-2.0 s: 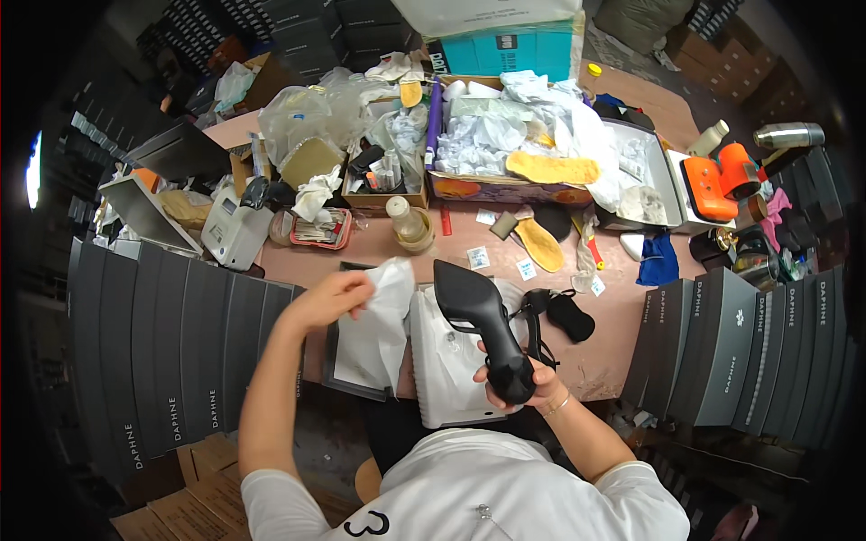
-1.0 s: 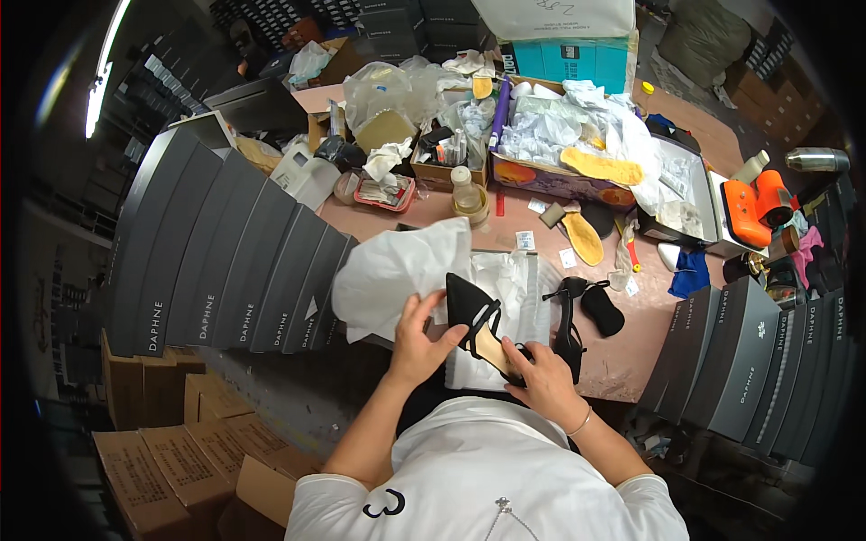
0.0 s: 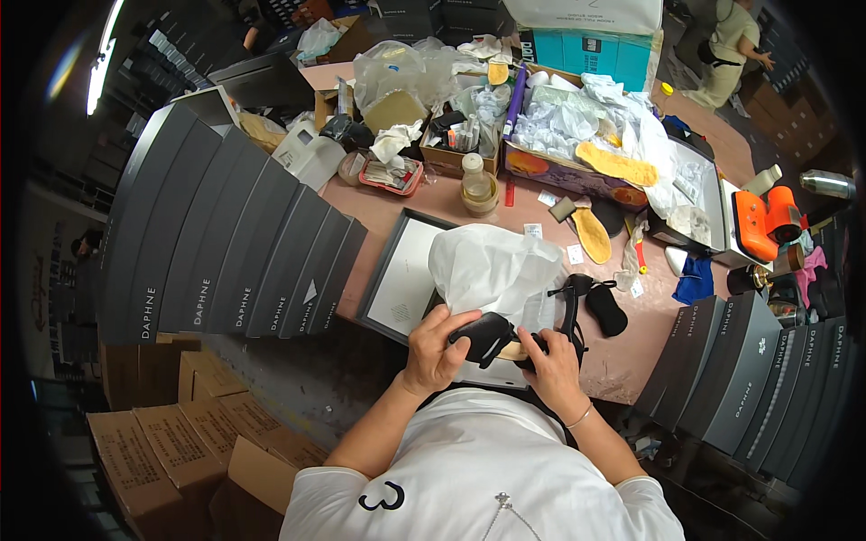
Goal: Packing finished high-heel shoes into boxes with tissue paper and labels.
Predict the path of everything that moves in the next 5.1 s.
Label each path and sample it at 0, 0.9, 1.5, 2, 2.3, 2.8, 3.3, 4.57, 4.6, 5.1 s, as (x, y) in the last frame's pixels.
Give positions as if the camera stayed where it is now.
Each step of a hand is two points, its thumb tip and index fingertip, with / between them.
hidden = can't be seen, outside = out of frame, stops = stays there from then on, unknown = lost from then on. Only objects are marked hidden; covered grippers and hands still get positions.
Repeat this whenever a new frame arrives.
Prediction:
black high-heel shoe: (498, 344) (487, 344) (488, 344) (432, 329) (436, 397) (418, 394) (433, 419) (446, 430) stops
white tissue shoe bag: (492, 272) (480, 275) (480, 277) (489, 270) (496, 329) (478, 307) (491, 320) (496, 338) (496, 337) (495, 348)
small gray-brown eraser block: (563, 208) (563, 208) (563, 208) (563, 208) (563, 208) (570, 212) (491, 377) (504, 397) (507, 395) (535, 391)
left hand: (467, 337)/(473, 315) (441, 329)/(455, 308) (439, 331)/(453, 309) (446, 286)/(442, 272) (487, 385)/(492, 375) (468, 386)/(467, 371) (480, 415)/(488, 396) (488, 432)/(493, 407) (487, 433)/(493, 408) (483, 438)/(491, 414)
right hand: (530, 371)/(521, 331) (525, 378)/(514, 335) (528, 379)/(516, 336) (501, 367)/(507, 324) (576, 261)/(576, 251) (564, 212)/(564, 206) (510, 386)/(508, 372) (509, 412)/(516, 403) (515, 408)/(522, 399) (532, 404)/(536, 392)

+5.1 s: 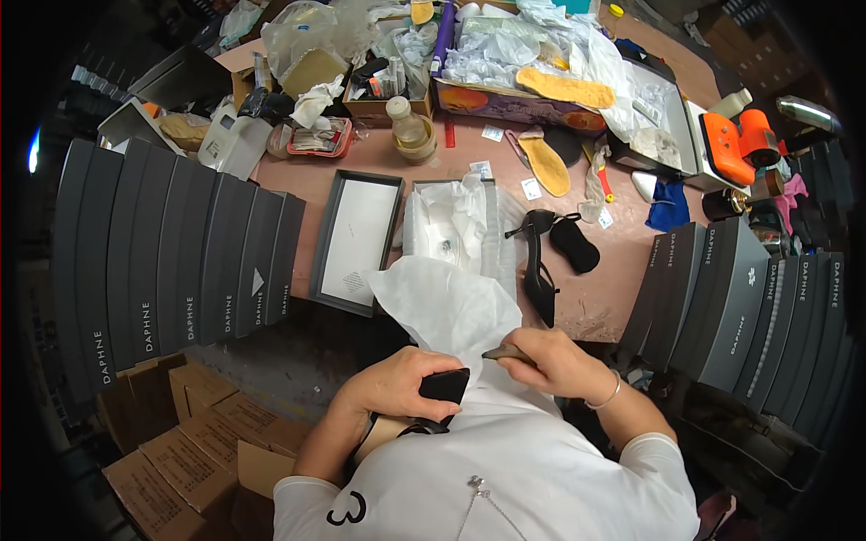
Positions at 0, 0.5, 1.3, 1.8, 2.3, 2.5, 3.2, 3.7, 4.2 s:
black high-heel shoe: (417, 410) (411, 414) (413, 411) (410, 414) (410, 418) (405, 416) (411, 410) (407, 409) (399, 409)
small gray-brown eraser block: (501, 353) (473, 369) (487, 380) (504, 363) (479, 353) (463, 377) (476, 348) (493, 325) (485, 351)
left hand: (454, 411)/(458, 381) (453, 412)/(458, 381) (455, 407)/(456, 378) (452, 408)/(455, 379) (451, 412)/(455, 380) (450, 411)/(455, 378) (448, 407)/(453, 378) (444, 411)/(450, 369) (434, 408)/(439, 369)
right hand: (501, 366)/(504, 352) (489, 385)/(493, 373) (495, 386)/(498, 374) (507, 375)/(505, 364) (493, 367)/(481, 357) (486, 375)/(468, 366) (492, 357)/(475, 345) (494, 345)/(486, 324) (484, 370)/(475, 352)

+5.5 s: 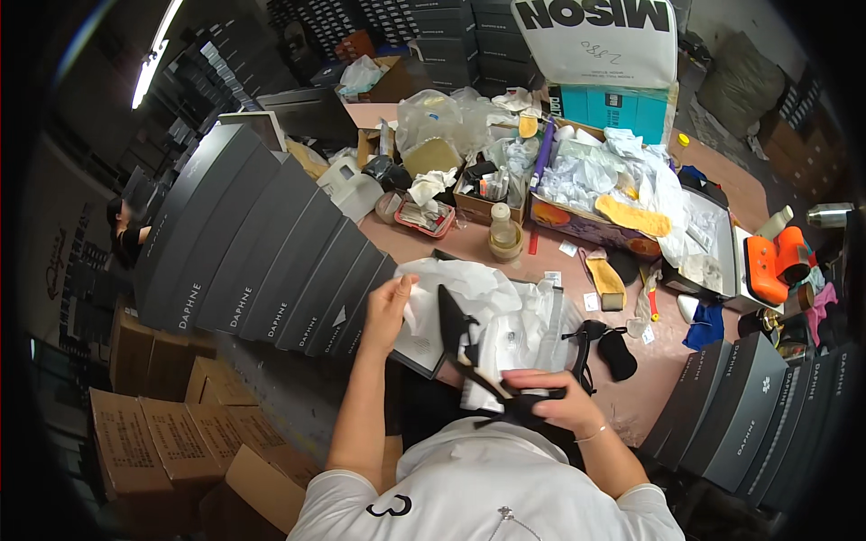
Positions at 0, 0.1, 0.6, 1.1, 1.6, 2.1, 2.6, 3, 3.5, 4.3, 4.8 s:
black high-heel shoe: (480, 372) (522, 360) (538, 349) (556, 355) (575, 377) (493, 295) (612, 400) (622, 381) (499, 353) (524, 356) hidden
white tissue shoe bag: (460, 293) (434, 290) (481, 304) (497, 296) (577, 357) (504, 299) (600, 401) (606, 386) (498, 360) (524, 367) hidden
white tissue shoe bag: (518, 331) (518, 331) (518, 331) (518, 331) (518, 331) (518, 331) (518, 331) (531, 317) (495, 301) (503, 299) (549, 305)
left hand: (412, 280)/(420, 280) (411, 279)/(412, 269) (450, 308)/(466, 284) (511, 349)/(532, 318) (570, 449)/(597, 438) (468, 317)/(472, 303) (532, 390)/(538, 370) (520, 344)/(524, 338) (474, 322)/(478, 310) (467, 340)/(476, 325) (547, 373)/(552, 352)
right hand: (531, 417)/(510, 386) (585, 411)/(549, 387) (589, 356)/(557, 351) (599, 367)/(567, 357) (591, 349)/(572, 324) (535, 359)/(533, 336) (610, 405)/(606, 388) (606, 400)/(604, 382) (503, 366)/(513, 346) (561, 385)/(592, 356) (556, 411)/(572, 386)

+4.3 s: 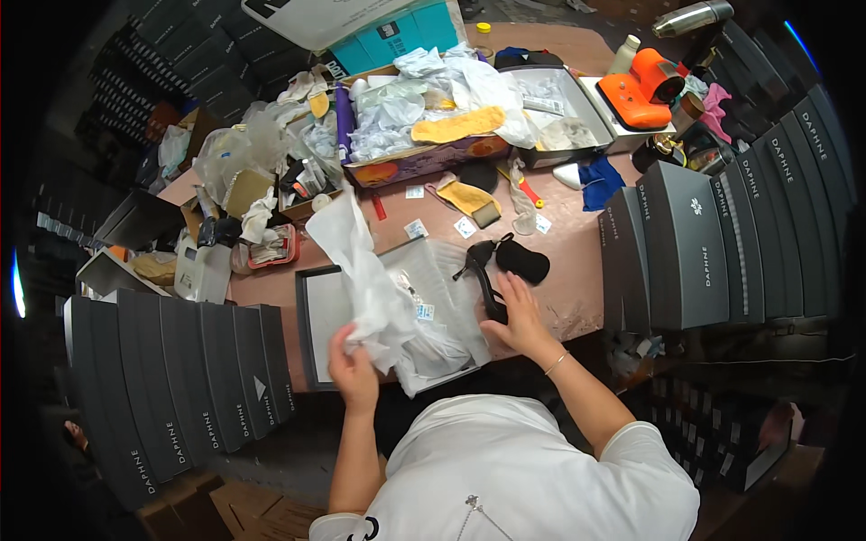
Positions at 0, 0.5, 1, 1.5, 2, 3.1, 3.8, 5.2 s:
black high-heel shoe: (487, 284) (464, 293) (435, 312) (457, 351) (448, 358) (396, 352) (408, 359) (439, 338)
white tissue shoe bag: (365, 287) (413, 265) (413, 265) (413, 265) (413, 265) (413, 265) (413, 265) (390, 270)
black sponge pad: (522, 261) (522, 261) (522, 261) (522, 261) (522, 261) (399, 301) (496, 249) (530, 246)
left hand: (361, 344)/(358, 325) (447, 333)/(441, 308) (446, 359)/(434, 332) (453, 381)/(452, 350) (454, 368)/(441, 331) (411, 335)/(377, 288) (423, 365)/(392, 317) (364, 324)/(354, 312)
right hand: (481, 324)/(492, 281) (484, 359)/(483, 327) (513, 292)/(510, 247) (468, 293)/(452, 295) (454, 305)/(442, 295) (428, 312)/(398, 300) (497, 264)/(487, 245) (480, 386)/(443, 330)

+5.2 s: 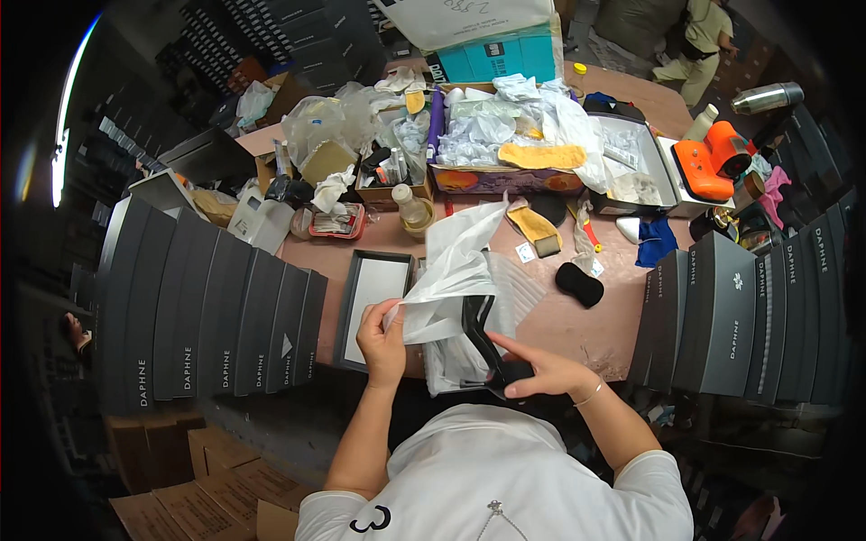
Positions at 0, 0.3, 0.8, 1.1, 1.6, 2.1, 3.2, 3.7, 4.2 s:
black high-heel shoe: (484, 344) (480, 361) (518, 350) (542, 325) (636, 320) (629, 313) (629, 313) (629, 313) (583, 330)
white tissue shoe bag: (453, 270) (472, 287) (476, 284) (546, 314) (633, 334) (625, 323) (629, 322) (622, 321) (556, 345)
ribbed white foam sheet: (516, 300) (516, 300) (516, 300) (516, 300) (516, 300) (516, 300) (486, 306) (478, 304) (478, 304)
left hand: (414, 313)/(408, 301) (447, 319)/(450, 303) (485, 312)/(480, 307) (543, 408)/(554, 398) (490, 405)/(489, 406) (434, 377)/(437, 380) (466, 353)/(457, 327) (504, 353)/(503, 340) (532, 340)/(541, 342)
right hand: (509, 397)/(487, 339) (520, 402)/(487, 354) (578, 370)/(515, 348) (543, 356)/(529, 338) (591, 367)/(593, 359) (457, 352)/(464, 327) (593, 390)/(596, 383) (643, 343)/(644, 333) (500, 424)/(480, 421)

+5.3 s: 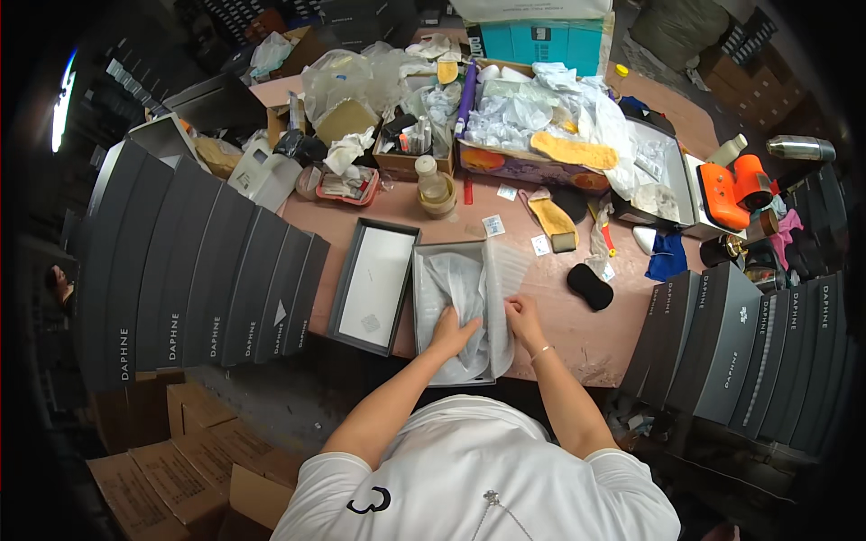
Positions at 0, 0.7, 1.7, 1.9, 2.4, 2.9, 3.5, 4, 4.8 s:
gray shoebox base: (455, 314) (455, 314) (431, 331) (437, 323) (744, 354) stops
gray shoebox lid: (375, 285) (374, 285) (431, 324) (441, 318) (756, 351) stops
gray shoebox base: (130, 264) (130, 264) (130, 264) (130, 264) (130, 264) (142, 285) (465, 331) (489, 312) (489, 312)
gray shoebox lid: (97, 252) (97, 252) (97, 252) (97, 252) (97, 252) (106, 254) (466, 321) (415, 319) (375, 309)
ribbed white foam sheet: hidden hidden hidden hidden hidden hidden hidden (489, 312) (422, 317)
left hand: (480, 327)/(466, 304) (398, 323)/(384, 311) (398, 351)/(397, 345) (410, 344)/(417, 341) (550, 422)/(574, 351) (68, 342)/(81, 328) (435, 345)/(436, 342) (357, 302)/(361, 298) (417, 310)/(408, 303)
right hand: (505, 310)/(511, 296) (539, 318)/(544, 298) (461, 343)/(475, 328) (472, 345)/(485, 323) (768, 369)/(777, 346) (201, 329)/(203, 272) (483, 353)/(498, 326) (439, 368)/(444, 340) (487, 317)/(478, 275)

